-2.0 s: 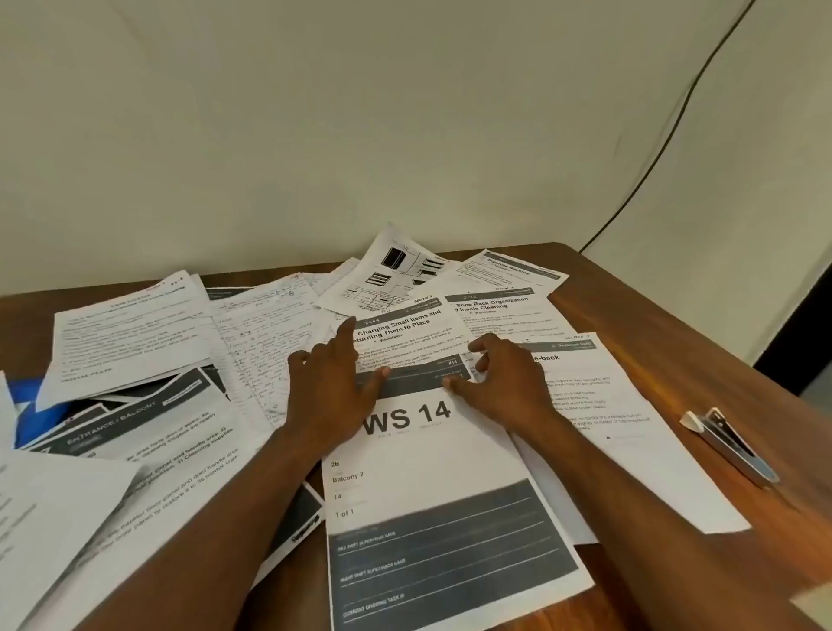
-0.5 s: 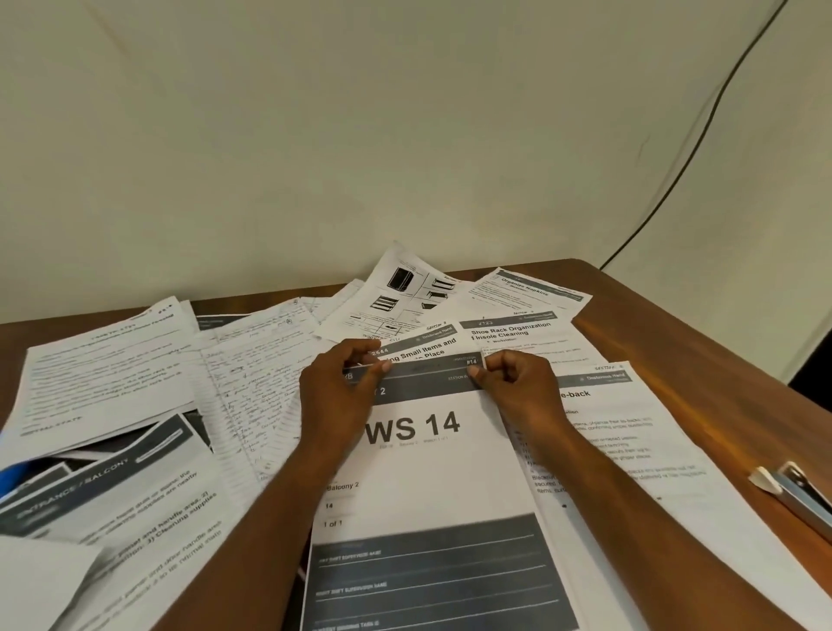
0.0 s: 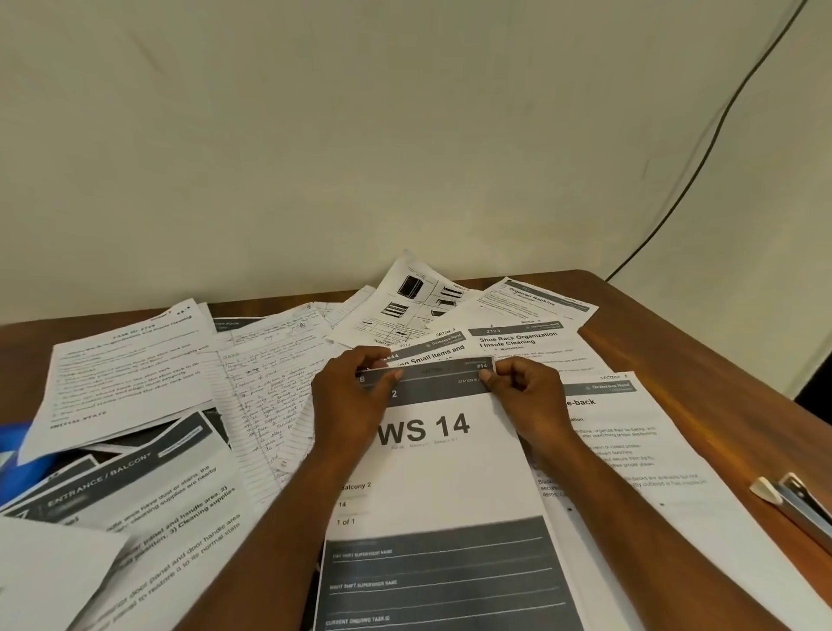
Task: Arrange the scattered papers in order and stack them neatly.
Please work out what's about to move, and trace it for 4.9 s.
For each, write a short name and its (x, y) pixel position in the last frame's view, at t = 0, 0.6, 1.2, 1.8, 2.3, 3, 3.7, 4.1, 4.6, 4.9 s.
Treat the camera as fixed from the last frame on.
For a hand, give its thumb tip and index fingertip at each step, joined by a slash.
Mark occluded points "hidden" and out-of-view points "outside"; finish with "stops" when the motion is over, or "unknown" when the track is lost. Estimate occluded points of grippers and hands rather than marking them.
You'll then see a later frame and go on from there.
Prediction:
WS 14 cover sheet: (435, 484) (450, 469) (439, 465) (437, 469) (443, 452) (443, 450) (443, 447) (441, 446) stops
Curtain Tie-back sheet: (637, 481) (637, 481) (637, 481) (637, 481) (637, 481) (596, 474) (590, 463) (590, 463) (583, 441) (571, 399)
left hand: (401, 365)/(386, 346) (400, 365)/(362, 329) (402, 373)/(372, 329) (420, 369)/(375, 327) (404, 372)/(393, 362) (405, 365)/(394, 359) (401, 365)/(390, 358) (401, 366)/(392, 360) (398, 364)/(389, 355) (393, 362)/(385, 351)
right hand: (482, 373)/(485, 381) (511, 353)/(508, 361) (493, 363)/(493, 359) (488, 368)/(489, 363) (502, 356)/(500, 357) (567, 379)/(616, 377) (606, 375)/(612, 371) (609, 369)/(614, 363) (631, 333)/(627, 337) (627, 284)/(624, 288)

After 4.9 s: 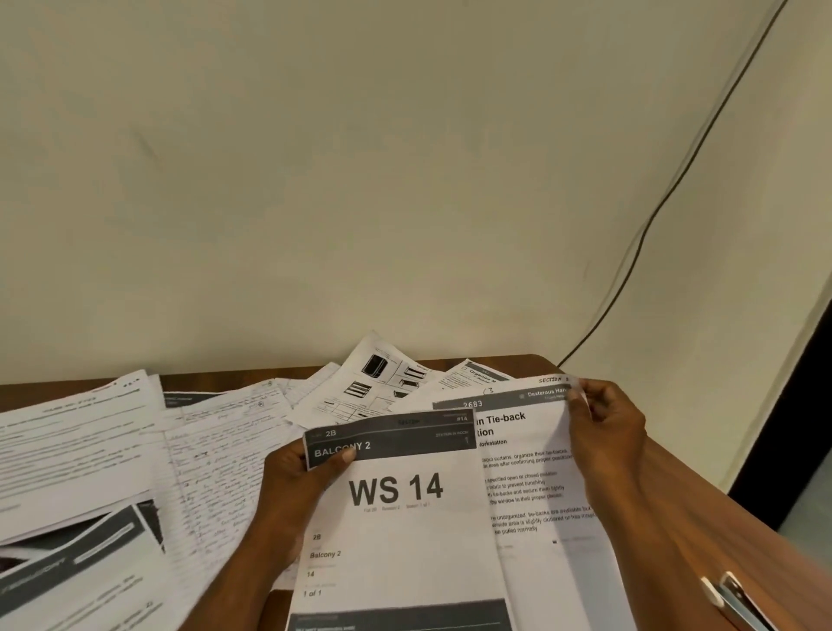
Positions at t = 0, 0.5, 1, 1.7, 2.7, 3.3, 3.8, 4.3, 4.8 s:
WS 14 cover sheet: (397, 540) (400, 537) (397, 539) (403, 543) (391, 540) (367, 549) (328, 521) (328, 524) (327, 528)
Curtain Tie-back sheet: (526, 494) (493, 510) hidden hidden hidden hidden hidden hidden hidden
Charging Small Items sheet: hidden hidden hidden hidden hidden (481, 546) (449, 500) stops
left hand: (354, 451)/(347, 438) (353, 452)/(344, 438) (356, 462)/(349, 448) (357, 462)/(346, 445) (343, 455)/(343, 453) (330, 453)/(327, 447) (273, 446)/(272, 430) stops
right hand: (573, 382)/(571, 385) (483, 395)/(485, 396) (467, 424)/(457, 425) (458, 422)/(455, 427) (439, 446)/(434, 438) (443, 468)/(463, 449) (467, 465)/(465, 460) (471, 478)/(460, 460) (449, 442)/(442, 437)

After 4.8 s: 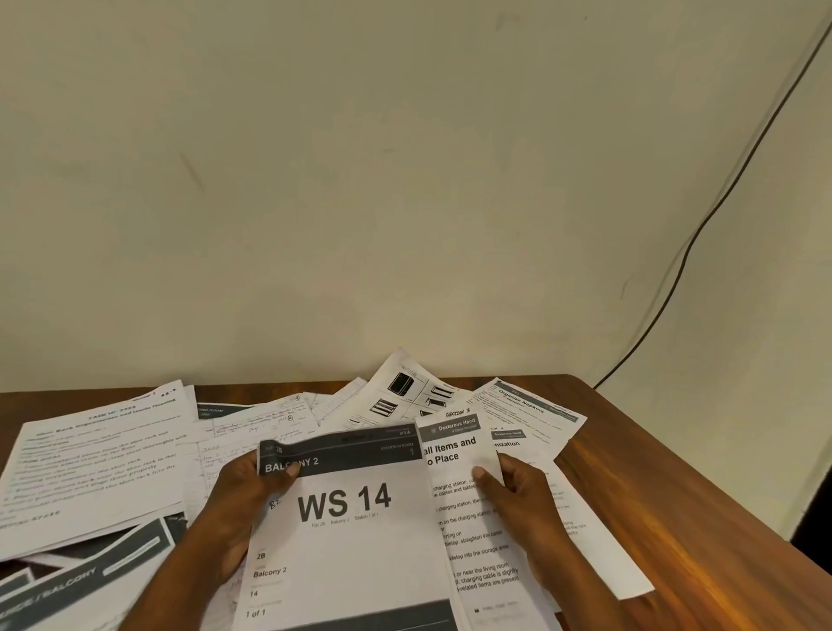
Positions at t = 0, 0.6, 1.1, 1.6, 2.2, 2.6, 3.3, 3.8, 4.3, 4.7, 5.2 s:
WS 14 cover sheet: (348, 553) (348, 555) (350, 556) (371, 548) (400, 541) (404, 542) (416, 541) (409, 539) (387, 530) (345, 542) (321, 572)
Shoe Rack Organization sheet: (567, 507) (567, 507) (567, 507) (567, 507) (567, 507) (567, 507) (567, 507) (567, 507) (536, 512) (517, 552) (482, 569)
left hand: (303, 465)/(300, 452) (301, 466)/(299, 454) (306, 465)/(303, 451) (322, 459)/(322, 443) (345, 452)/(343, 437) (352, 450)/(345, 436) (380, 476)/(376, 458) (363, 471)/(363, 465) (339, 460)/(338, 461) (307, 460)/(306, 462) (277, 499)/(280, 495)
right hand: (476, 469)/(469, 463) (484, 479)/(473, 470) (473, 478)/(464, 470) (465, 464)/(455, 455) (481, 467)/(461, 463) (466, 444)/(469, 440) (458, 467)/(467, 444) (447, 478)/(453, 455) (479, 473)/(485, 461) (443, 523)/(457, 522) (448, 510)/(486, 476)

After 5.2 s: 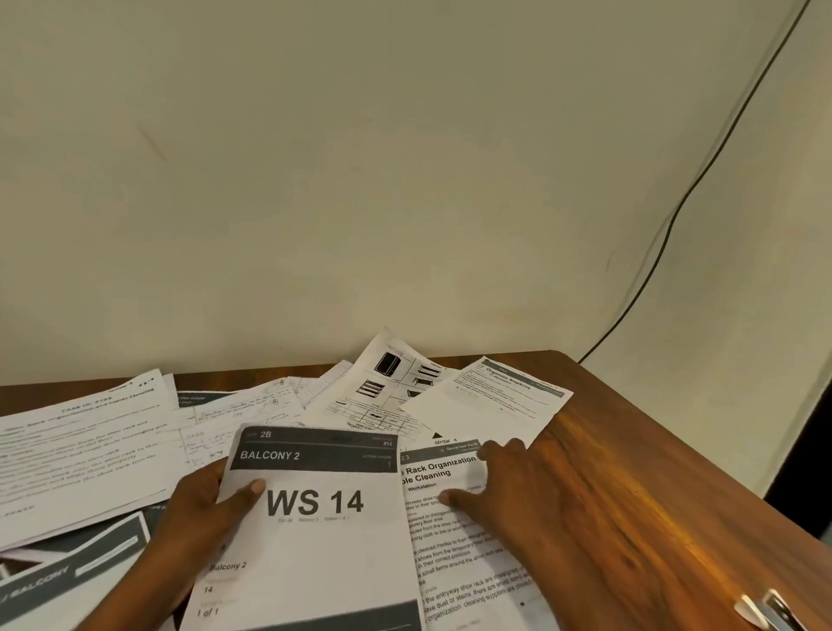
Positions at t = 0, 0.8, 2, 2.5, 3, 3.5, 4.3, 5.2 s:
WS 14 cover sheet: (309, 553) (312, 543) (310, 541) (311, 542) (316, 539) (324, 538) (340, 531) (342, 470)
Shoe Rack Organization sheet: (465, 544) (462, 543) (466, 513) (454, 484) (418, 479) (414, 488) hidden hidden
left hand: (262, 484)/(265, 479) (260, 474)/(260, 469) (257, 473)/(256, 465) (258, 473)/(259, 457) (273, 473)/(274, 464) (271, 473)/(272, 459) (289, 463)/(272, 439) (299, 438)/(292, 427)
right hand: (436, 486)/(473, 451) (454, 492)/(490, 457) (494, 459)/(489, 451) (487, 421)/(490, 416) (433, 441)/(434, 425) (406, 440)/(393, 440) (386, 487)/(384, 465) (383, 454)/(396, 437)

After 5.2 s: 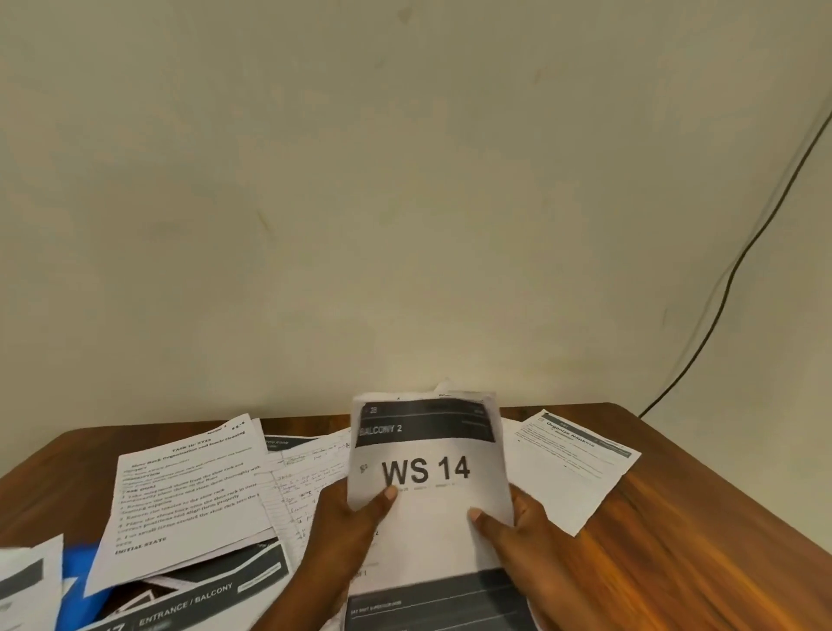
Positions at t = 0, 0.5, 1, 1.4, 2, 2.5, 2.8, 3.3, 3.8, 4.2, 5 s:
WS 14 cover sheet: (433, 520) (385, 549) (366, 547) (365, 553) (366, 554) (366, 562) stops
Organize Napkins sheet: (562, 464) (562, 464) (540, 478) (514, 505) (505, 546) (503, 566) (503, 572) (506, 580) (498, 577) (495, 578) (494, 559)
left hand: (395, 488)/(385, 477) (345, 532)/(341, 522) (322, 537)/(317, 526) (321, 536)/(318, 524) (324, 537)/(320, 524) (326, 545)/(323, 528) (327, 547)/(324, 528) (326, 547)/(325, 529) (328, 545)/(320, 527) (329, 544)/(326, 530) (330, 547)/(327, 531)
right hand: (469, 506)/(479, 491) (469, 502)/(462, 505) (457, 556)/(463, 501) (469, 546)/(473, 509) (462, 617)/(450, 576) (459, 597)/(460, 537) (457, 569)/(463, 518) (462, 568)/(464, 522) (508, 531)/(533, 511) (504, 526)/(520, 518) (517, 500)/(511, 494)

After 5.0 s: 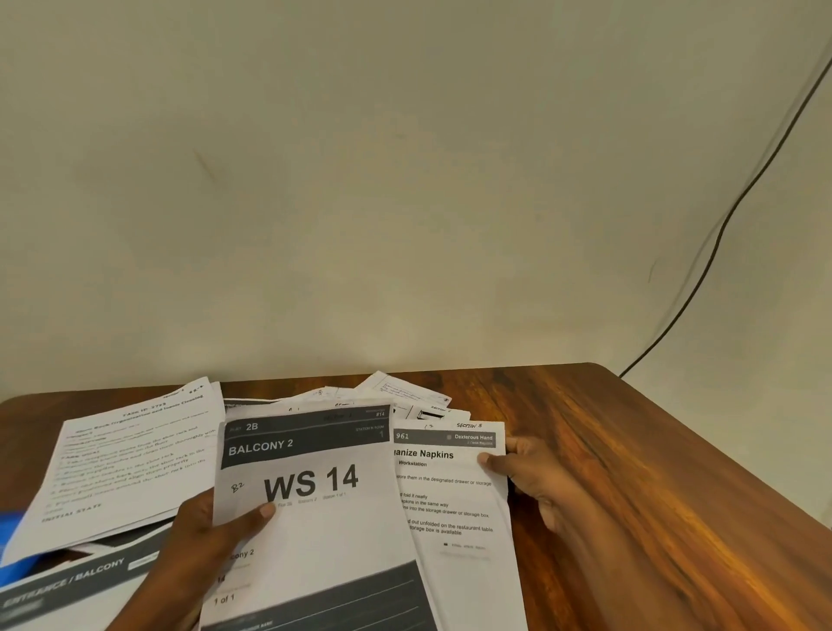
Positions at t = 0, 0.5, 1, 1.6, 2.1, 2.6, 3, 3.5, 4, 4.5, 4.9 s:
Organize Napkins sheet: (452, 520) (445, 481) (427, 467) (421, 486) hidden hidden hidden hidden hidden hidden hidden
furniture diagram sheet: (429, 414) (429, 414) (429, 414) (429, 414) (429, 414) (429, 414) (414, 457) (418, 490) (421, 499) (426, 504) (429, 500)
left hand: (274, 512)/(271, 495) (297, 522)/(284, 494) (283, 533)/(282, 491) (281, 528)/(274, 487) (287, 491)/(245, 455) (267, 503)/(261, 483) (261, 498)/(256, 478) stops
right hand: (480, 461)/(474, 455) (455, 403)/(451, 394) (404, 397)/(395, 388) (402, 394)/(387, 399) (351, 444)/(365, 410) (367, 439)/(353, 437) (406, 440)/(402, 468) (419, 466)/(437, 438) (425, 470)/(440, 436) (439, 449)/(470, 425) (462, 447)/(459, 429)

